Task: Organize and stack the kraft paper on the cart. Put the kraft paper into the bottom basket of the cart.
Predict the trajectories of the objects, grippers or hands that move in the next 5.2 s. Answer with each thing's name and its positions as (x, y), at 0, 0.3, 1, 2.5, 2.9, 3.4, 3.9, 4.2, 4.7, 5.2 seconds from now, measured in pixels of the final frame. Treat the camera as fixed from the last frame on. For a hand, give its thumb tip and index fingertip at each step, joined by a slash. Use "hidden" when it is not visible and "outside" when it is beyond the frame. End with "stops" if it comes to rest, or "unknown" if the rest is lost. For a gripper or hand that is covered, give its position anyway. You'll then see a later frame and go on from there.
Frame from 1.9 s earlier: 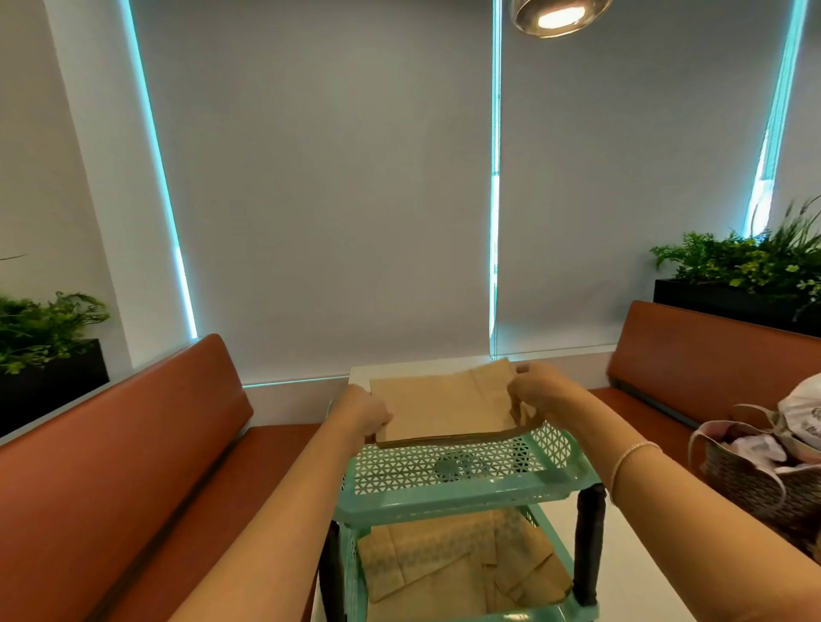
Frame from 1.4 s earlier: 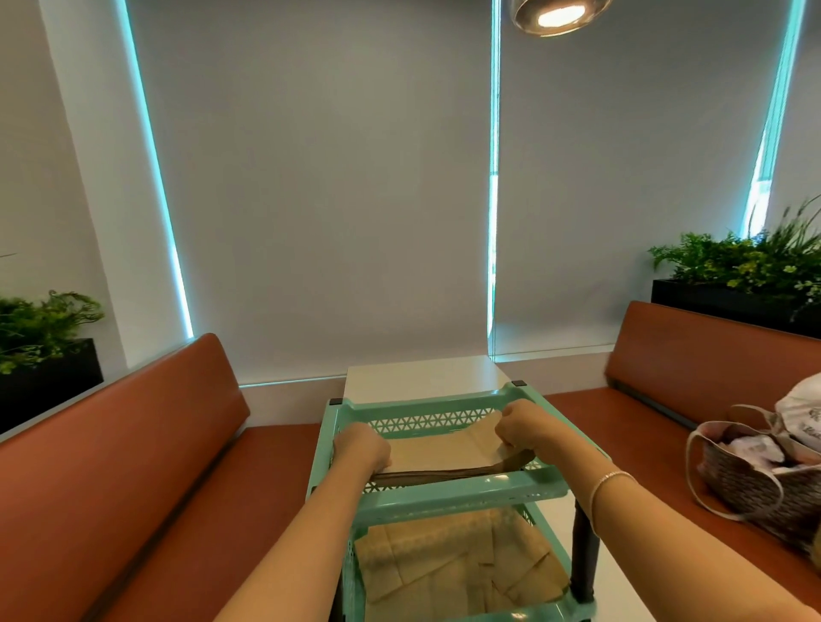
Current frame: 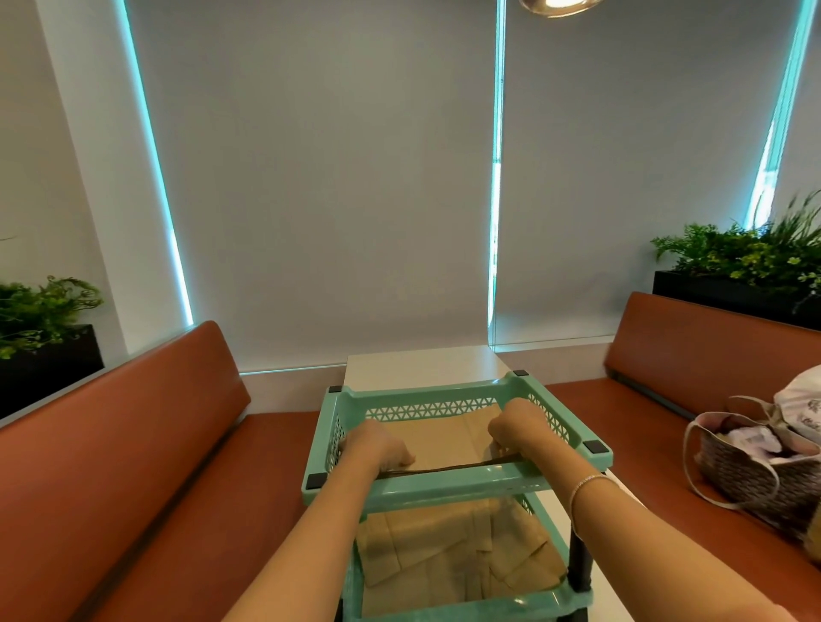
bunch of small kraft paper bags: (431, 536) (431, 536) (431, 536) (431, 536) (404, 538) (413, 535) (448, 528) (456, 546) (464, 546) (463, 546)
left hand: (410, 454)/(376, 440) (405, 450)/(377, 445) (447, 418)/(444, 406) (421, 584)/(427, 585) (421, 581)/(425, 583) (422, 587)/(414, 567) (426, 533)/(416, 533) (450, 528)/(445, 533) (435, 592)/(373, 550) (433, 592)/(375, 542)
right hand: (498, 422)/(501, 431) (495, 424)/(498, 435) (461, 429)/(450, 424) (432, 552)/(464, 520) (437, 538)/(449, 538) (454, 522)/(447, 520) (493, 491)/(484, 497) (462, 525)/(468, 518) (476, 532)/(488, 517) (475, 533)/(490, 518)

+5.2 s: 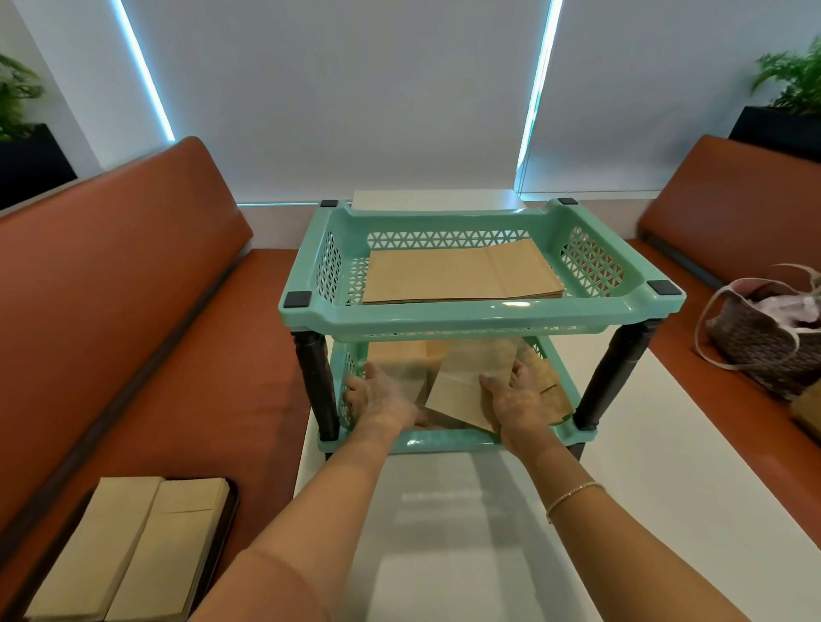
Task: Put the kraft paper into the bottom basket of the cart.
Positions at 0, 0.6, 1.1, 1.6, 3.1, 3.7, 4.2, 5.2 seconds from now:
bunch of small kraft paper bags: (471, 381) (478, 377) (480, 375) (455, 386) (434, 397) (426, 388) (415, 387) (398, 389)
left hand: (431, 416)/(375, 369) (365, 348)/(361, 333) (368, 361)/(353, 340) (430, 372)/(410, 363) (410, 365)/(391, 370) (410, 363)/(388, 364) (411, 373)/(386, 370) (387, 381)/(358, 365)
right hand: (481, 370)/(499, 358) (491, 373)/(507, 355) (491, 379)/(509, 348) (490, 372)/(494, 355) (466, 379)/(466, 368) (463, 372)/(465, 374) (450, 383)/(451, 380) (442, 375)/(477, 355)

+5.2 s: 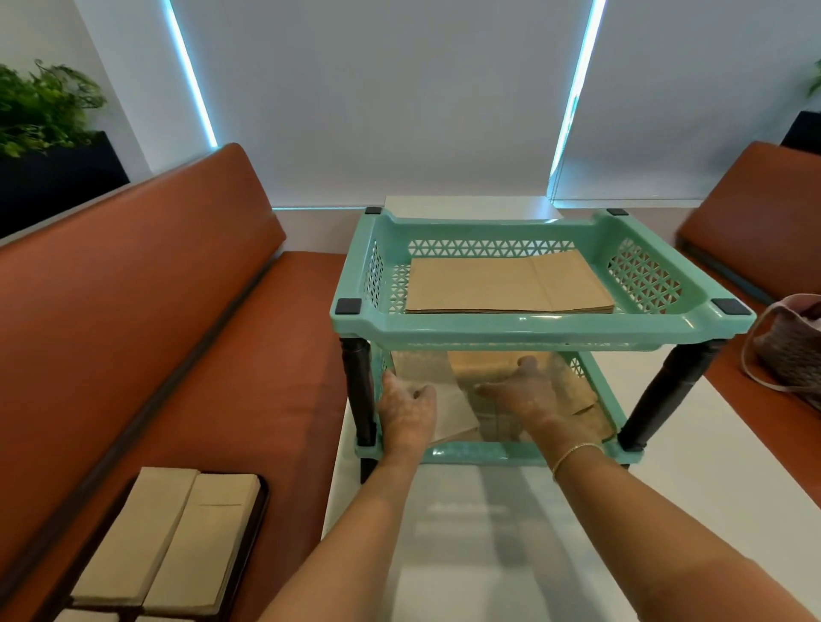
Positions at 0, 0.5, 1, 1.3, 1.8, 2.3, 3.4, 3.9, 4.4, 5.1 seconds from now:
bunch of small kraft paper bags: (434, 398) (436, 397) (434, 397) (442, 401) (441, 404) (442, 403) (442, 402) (435, 403) (451, 405) (452, 404)
small kraft paper bag: (494, 391) (491, 388) (508, 386) (462, 388) hidden hidden hidden hidden hidden hidden
small kraft paper bag: hidden hidden hidden hidden hidden (505, 384) (519, 378) (492, 412) hidden hidden
left hand: (423, 389)/(394, 371) (424, 389)/(392, 369) (426, 387)/(387, 367) (414, 379)/(392, 361) (414, 376)/(407, 375) (414, 375)/(412, 377) (412, 376)/(410, 377) (427, 371)/(415, 375) (435, 379)/(392, 364) (433, 383)/(402, 373)
right hand: (479, 385)/(514, 366) (482, 384)/(486, 384) (525, 339)/(527, 352) (462, 367)/(463, 368) (445, 373)/(453, 374) (494, 379)/(519, 383) (568, 342)/(577, 331) (497, 351)/(502, 356) (498, 368)/(514, 370) (506, 377)/(518, 385)

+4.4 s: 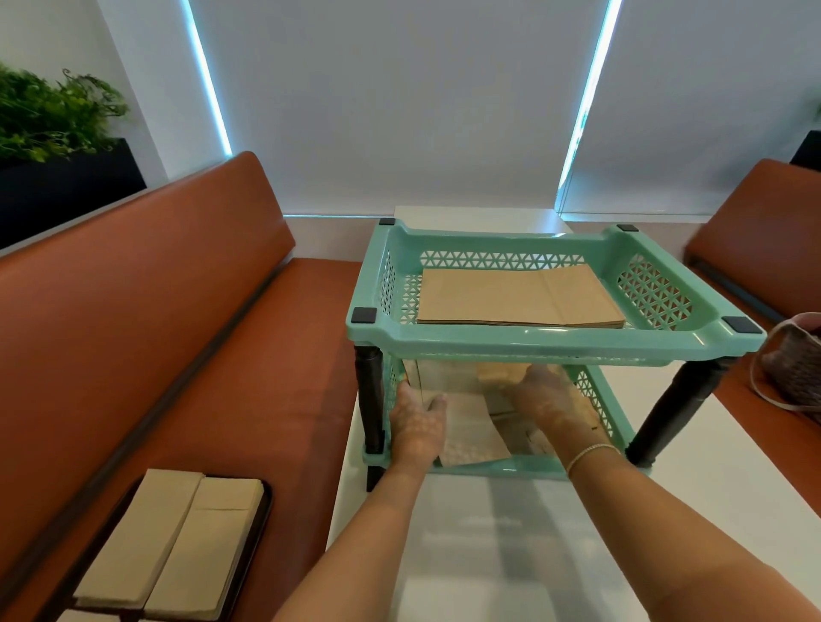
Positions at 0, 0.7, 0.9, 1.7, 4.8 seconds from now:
bunch of small kraft paper bags: (459, 415) (460, 415) (461, 415) (467, 417) (475, 401)
small kraft paper bag: hidden (523, 390) (523, 393) (548, 397) hidden
left hand: (444, 389)/(401, 373) (442, 393)/(411, 382) (443, 392)/(409, 379) (443, 393)/(418, 382) unknown
right hand: (506, 380)/(522, 382) (515, 389)/(526, 397) (479, 389)/(505, 406) (592, 343)/(596, 342) (492, 385)/(488, 386)

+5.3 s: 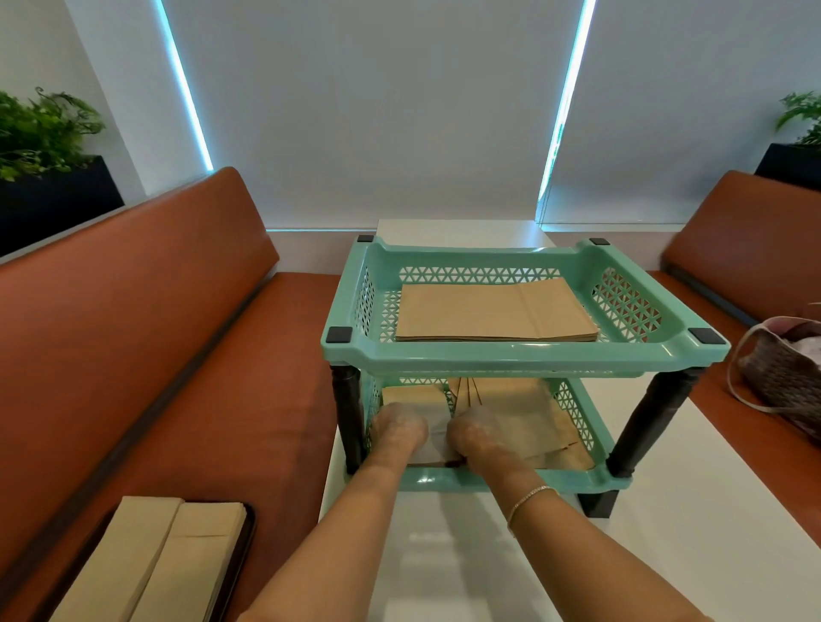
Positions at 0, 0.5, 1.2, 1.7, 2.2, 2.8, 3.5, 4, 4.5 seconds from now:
bunch of small kraft paper bags: (436, 419) (422, 418) (409, 418) (409, 418) (409, 418) hidden hidden hidden hidden
bunch of small kraft paper bags: (520, 417) (520, 417) (520, 417) (514, 418) (519, 416) (442, 414) (437, 415) (440, 417) (427, 414)

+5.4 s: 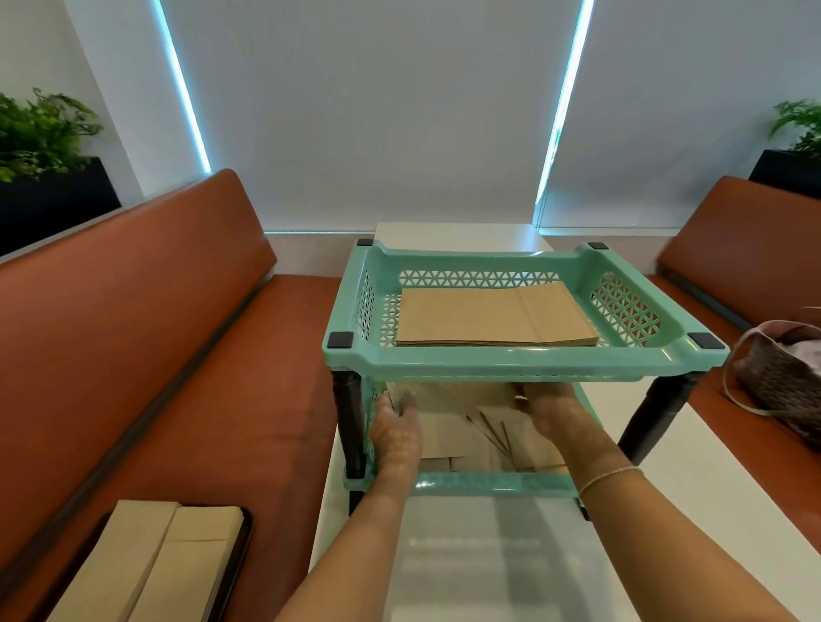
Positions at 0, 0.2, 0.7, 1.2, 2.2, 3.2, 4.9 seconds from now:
bunch of small kraft paper bags: (434, 421) (446, 420) (440, 421) (437, 422) (439, 425) (449, 421) (447, 434)
left hand: (411, 387)/(400, 389) (421, 382)/(411, 390) (421, 392)/(403, 391) (421, 393)/(406, 391) (421, 390)/(403, 393) (426, 390)/(400, 385) (402, 381)/(392, 368)
right hand: (504, 361)/(503, 359) (472, 393)/(477, 400) (502, 409)/(524, 400) (484, 435)/(542, 390) (498, 430)/(492, 379) (485, 424)/(485, 419) (441, 429)/(449, 401)

